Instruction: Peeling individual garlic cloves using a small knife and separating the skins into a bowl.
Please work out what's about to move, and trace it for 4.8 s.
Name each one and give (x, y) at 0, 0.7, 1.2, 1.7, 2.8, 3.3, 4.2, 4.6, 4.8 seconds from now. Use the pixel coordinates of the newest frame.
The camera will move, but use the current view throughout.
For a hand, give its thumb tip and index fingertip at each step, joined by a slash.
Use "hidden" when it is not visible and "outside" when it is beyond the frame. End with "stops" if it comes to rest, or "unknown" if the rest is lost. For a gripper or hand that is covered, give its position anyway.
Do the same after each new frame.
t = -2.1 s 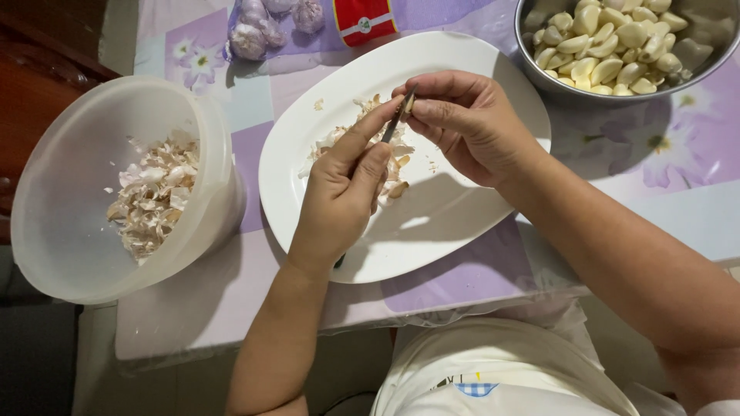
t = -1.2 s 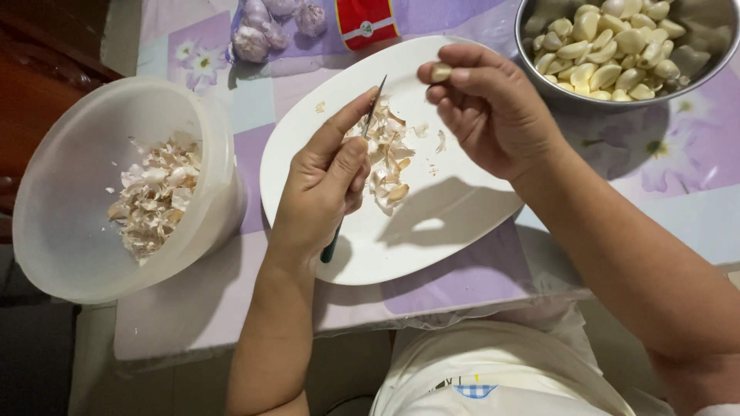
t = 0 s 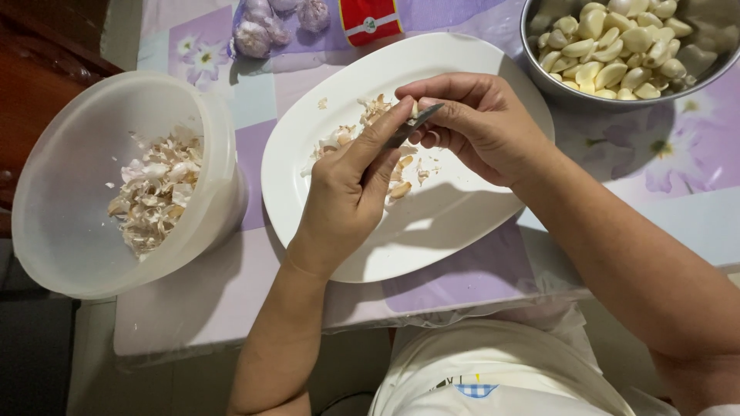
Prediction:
small knife with dark green handle: (385, 149) (384, 147) (354, 134) (349, 132) (392, 147) (389, 142) (382, 141) stops
garlic clove: (414, 110) (421, 109) (460, 54) hidden hidden hidden hidden hidden hidden
garlic clove: hidden hidden hidden hidden (423, 103) (413, 106) (407, 114) stops
left hand: (400, 156)/(404, 103) (396, 155)/(408, 113) (370, 140)/(371, 90) (360, 135)/(367, 102) (408, 150)/(409, 107) (403, 145)/(406, 107) (394, 143)/(400, 109) stops
right hand: (423, 109)/(404, 94) (423, 114)/(401, 97) (469, 55)/(459, 31) (577, 71)/(559, 39) (422, 104)/(405, 85) (416, 108)/(405, 96) (416, 109)/(402, 95) (415, 109)/(401, 91) (409, 128)/(400, 98)

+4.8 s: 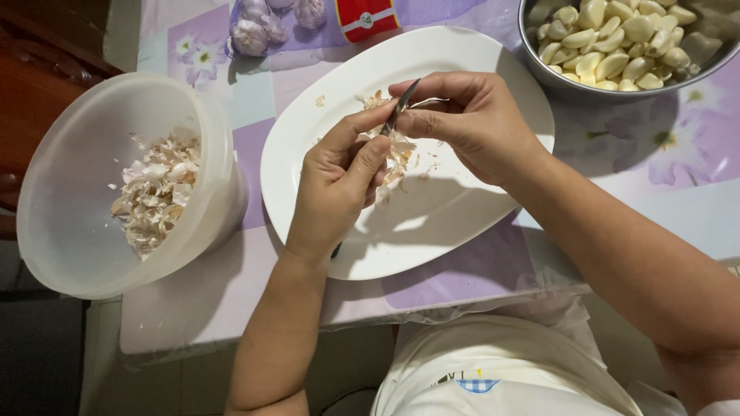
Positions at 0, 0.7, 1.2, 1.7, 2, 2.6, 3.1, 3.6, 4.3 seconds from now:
small knife with dark green handle: (379, 143) (327, 132) (384, 142) (376, 139) (378, 142) (353, 140) (385, 147) (375, 143) (353, 132)
garlic clove: (400, 116) (403, 109) (407, 95) (407, 102) (410, 102) (403, 105) (411, 98) (405, 101) (402, 106)
left hand: (384, 140)/(394, 108) (332, 121)/(326, 79) (397, 150)/(393, 95) (388, 145)/(391, 96) (388, 145)/(395, 100) (380, 147)/(375, 88) (394, 151)/(399, 95) (382, 142)/(391, 94) (366, 138)/(363, 84)
right hand: (404, 125)/(395, 95) (418, 128)/(401, 85) (418, 111)/(409, 77) (411, 114)/(405, 78) (411, 113)/(404, 83) (414, 119)/(402, 78) (417, 113)/(407, 74) (412, 115)/(399, 70) (408, 122)/(403, 93)

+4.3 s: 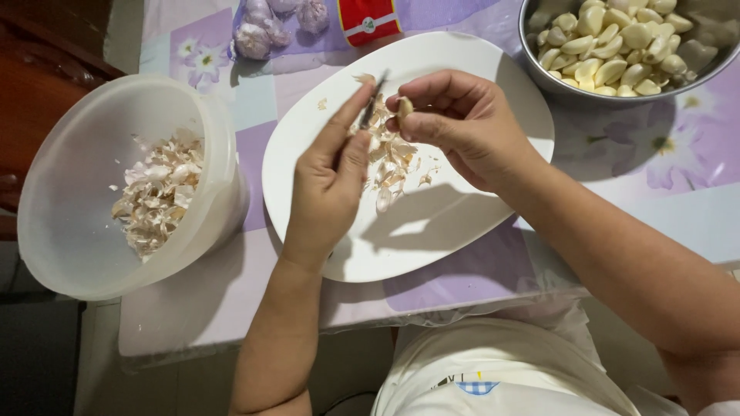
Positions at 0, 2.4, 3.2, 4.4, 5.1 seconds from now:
small knife with dark green handle: (356, 134) (343, 167) (348, 151) (373, 144) (370, 141)
garlic clove: hidden hidden (375, 138) (397, 118) (394, 123)
left hand: (369, 140)/(367, 86) (367, 176)/(351, 178) (373, 141)/(367, 134) (387, 146)/(388, 110) (383, 144)/(387, 115)
right hand: (411, 124)/(406, 96) (450, 78)/(440, 80) (378, 158)/(376, 134) (404, 121)/(396, 101) (404, 124)/(400, 112)

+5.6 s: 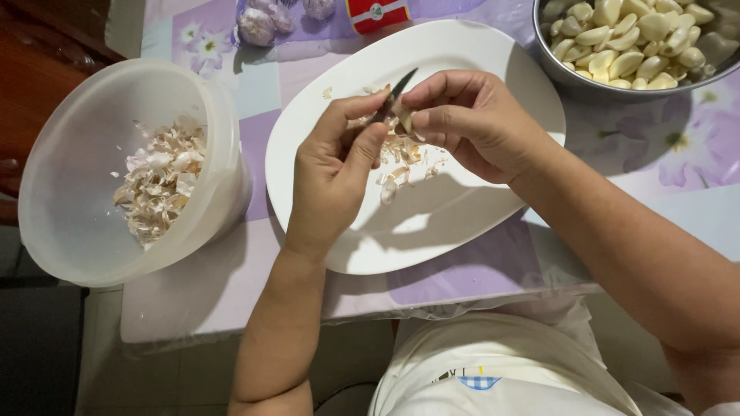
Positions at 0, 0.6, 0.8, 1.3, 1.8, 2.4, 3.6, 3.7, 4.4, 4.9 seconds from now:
small knife with dark green handle: (368, 127) (350, 118) (379, 131) (392, 138) (385, 135) (356, 125) (387, 131) (385, 133) (382, 135) (375, 126)
garlic clove: (407, 120) (416, 98) (422, 86) (418, 89) (417, 92) (410, 111) (417, 91) (415, 91) (416, 97) (411, 105)
left hand: (383, 128)/(391, 99) (358, 124)/(355, 78) (392, 138)/(393, 87) (408, 144)/(409, 92) (399, 138)/(407, 95) (375, 126)/(378, 80) (397, 134)/(403, 91) (397, 134)/(401, 90) (395, 143)/(406, 94) (387, 131)/(391, 86)
right hand: (416, 120)/(411, 103) (426, 107)/(410, 71) (431, 94)/(418, 58) (427, 107)/(409, 70) (424, 108)/(410, 73) (418, 122)/(402, 86) (423, 104)/(413, 76) (423, 102)/(412, 77) (424, 109)/(413, 79) (416, 115)/(414, 84)

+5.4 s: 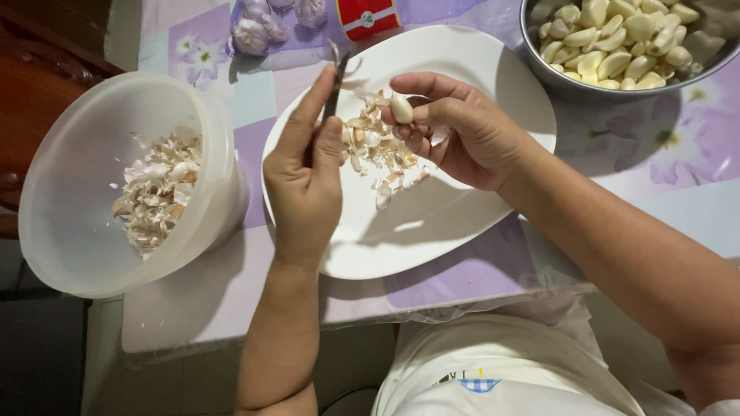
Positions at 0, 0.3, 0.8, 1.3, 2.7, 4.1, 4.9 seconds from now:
small knife with dark green handle: (326, 119) (327, 121) (372, 143) (374, 143) (359, 139) (323, 142) (288, 127)
small pile of garlic skins: (379, 146) (379, 146) (379, 146) (379, 146) (379, 146) (385, 159) (381, 168)
left hand: (342, 127)/(333, 78) (342, 128)/(333, 77) (379, 145)/(388, 98) (380, 146)/(388, 101) (368, 139)/(372, 89) (330, 145)/(343, 115) (295, 129)/(293, 93)
right hand: (412, 119)/(397, 92) (412, 111)/(403, 86) (404, 123)/(409, 95) (416, 111)/(412, 89) (415, 111)/(412, 76) (414, 144)/(392, 133) (369, 152)/(359, 154)

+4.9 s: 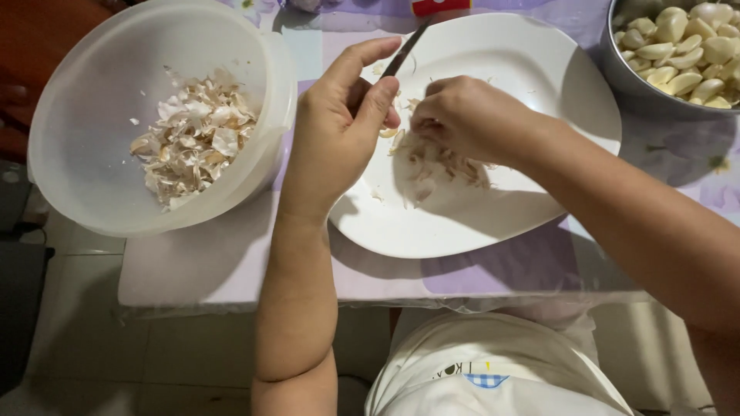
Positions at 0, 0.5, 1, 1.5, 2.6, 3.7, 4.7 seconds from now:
small knife with dark green handle: (383, 81) (415, 90) (458, 109) (461, 112) (463, 106) (474, 116) (473, 113)
small garlic clove: hidden (472, 83) (482, 76) (486, 81) (487, 77) stops
small pile of garlic skins: (430, 150) (453, 150) stops
left hand: (392, 84)/(398, 44) (427, 95)/(436, 49) (475, 115)/(494, 63) (478, 119)/(499, 68) (475, 114)/(489, 77) (487, 124)/(509, 74) (487, 120)/(506, 71)
right hand: (427, 130)/(414, 131) (484, 91)/(472, 72) (494, 85)/(483, 62) (499, 88)/(480, 68) (499, 87)/(479, 63) (511, 85)/(487, 59) (505, 82)/(481, 56)

